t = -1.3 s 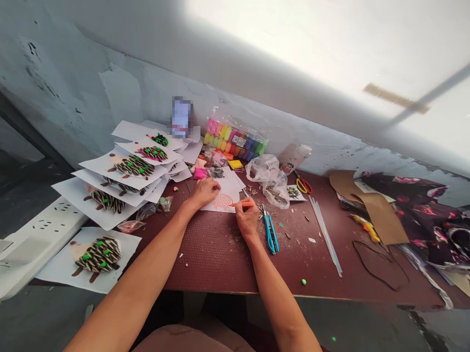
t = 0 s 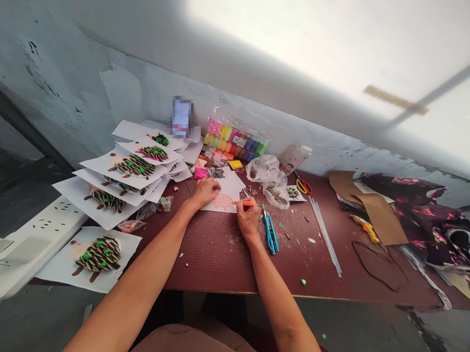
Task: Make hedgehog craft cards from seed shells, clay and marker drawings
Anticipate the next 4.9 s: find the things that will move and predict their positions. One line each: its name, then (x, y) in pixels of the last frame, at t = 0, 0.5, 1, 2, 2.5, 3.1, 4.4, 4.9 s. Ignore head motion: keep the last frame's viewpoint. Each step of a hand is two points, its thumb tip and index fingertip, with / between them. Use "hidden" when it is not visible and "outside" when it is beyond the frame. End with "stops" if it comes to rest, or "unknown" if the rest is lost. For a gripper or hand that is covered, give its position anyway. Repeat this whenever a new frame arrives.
left hand: (216, 190)/(219, 190) (215, 190)/(219, 191) (215, 190)/(219, 190) (215, 190)/(219, 190) (211, 183)/(216, 184) (208, 182)/(212, 181) (225, 175)/(229, 175) (225, 178)/(228, 177)
right hand: (240, 200)/(239, 205) (239, 200)/(238, 206) (239, 201)/(238, 207) (248, 199)/(245, 206) (249, 200)/(250, 203) (249, 205)/(250, 207) (164, 236)/(161, 235) (184, 224)/(187, 224)

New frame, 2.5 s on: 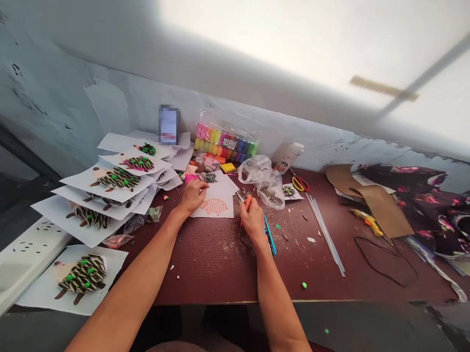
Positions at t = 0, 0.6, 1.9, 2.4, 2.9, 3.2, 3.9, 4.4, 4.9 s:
orange marker: (248, 203) (244, 206) (241, 214) (241, 214) hidden hidden hidden hidden hidden
left hand: (203, 189)/(208, 189) (200, 187)/(204, 187) (217, 179)/(220, 179) (217, 182)/(221, 180) (201, 190)/(204, 190) (197, 195)/(202, 191) (195, 195)/(201, 189) (197, 195)/(201, 196) (197, 190)/(203, 188)
right hand: (243, 203)/(244, 206) (243, 207)/(244, 210) (149, 249)/(146, 248) (172, 234)/(176, 234) (227, 199)/(224, 195) (227, 201)/(226, 198) (232, 201)/(230, 199) stops

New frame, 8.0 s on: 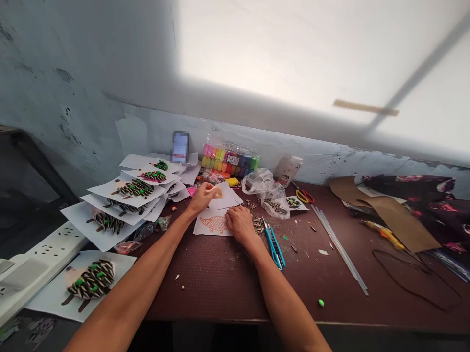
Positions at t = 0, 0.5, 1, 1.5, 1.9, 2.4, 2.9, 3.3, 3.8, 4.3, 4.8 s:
small bag of peach clay: (216, 193) (222, 202) (222, 202) (222, 203) (223, 205) (222, 203) (220, 203) (223, 200) (223, 207) (222, 210) (221, 206)
left hand: (220, 188)/(214, 190) (226, 198)/(226, 199) (226, 196)/(226, 198) (227, 202)/(228, 200) (225, 201)/(225, 203) (224, 201)/(222, 200) (222, 198)/(221, 197) (224, 203)/(221, 198) (225, 205)/(223, 203) (226, 202)/(223, 206) (226, 201)/(222, 205)
right hand: (226, 214)/(226, 219) (232, 201)/(228, 208) (231, 203)/(228, 209) (229, 204)/(228, 208) (230, 202)/(229, 209) (239, 207)/(236, 207) (232, 203)/(227, 204) (236, 200)/(236, 212) (227, 203)/(228, 210) stops

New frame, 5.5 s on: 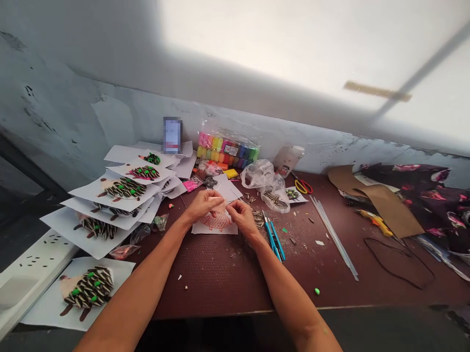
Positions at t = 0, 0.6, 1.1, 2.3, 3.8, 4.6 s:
small bag of peach clay: (220, 207) (220, 206) (220, 208) (219, 208) (202, 196) (220, 207)
left hand: (227, 201)/(222, 203) (225, 196)/(220, 203) (226, 202)/(221, 204) (227, 204)/(223, 206) (205, 191)/(202, 190) (224, 204)/(222, 201)

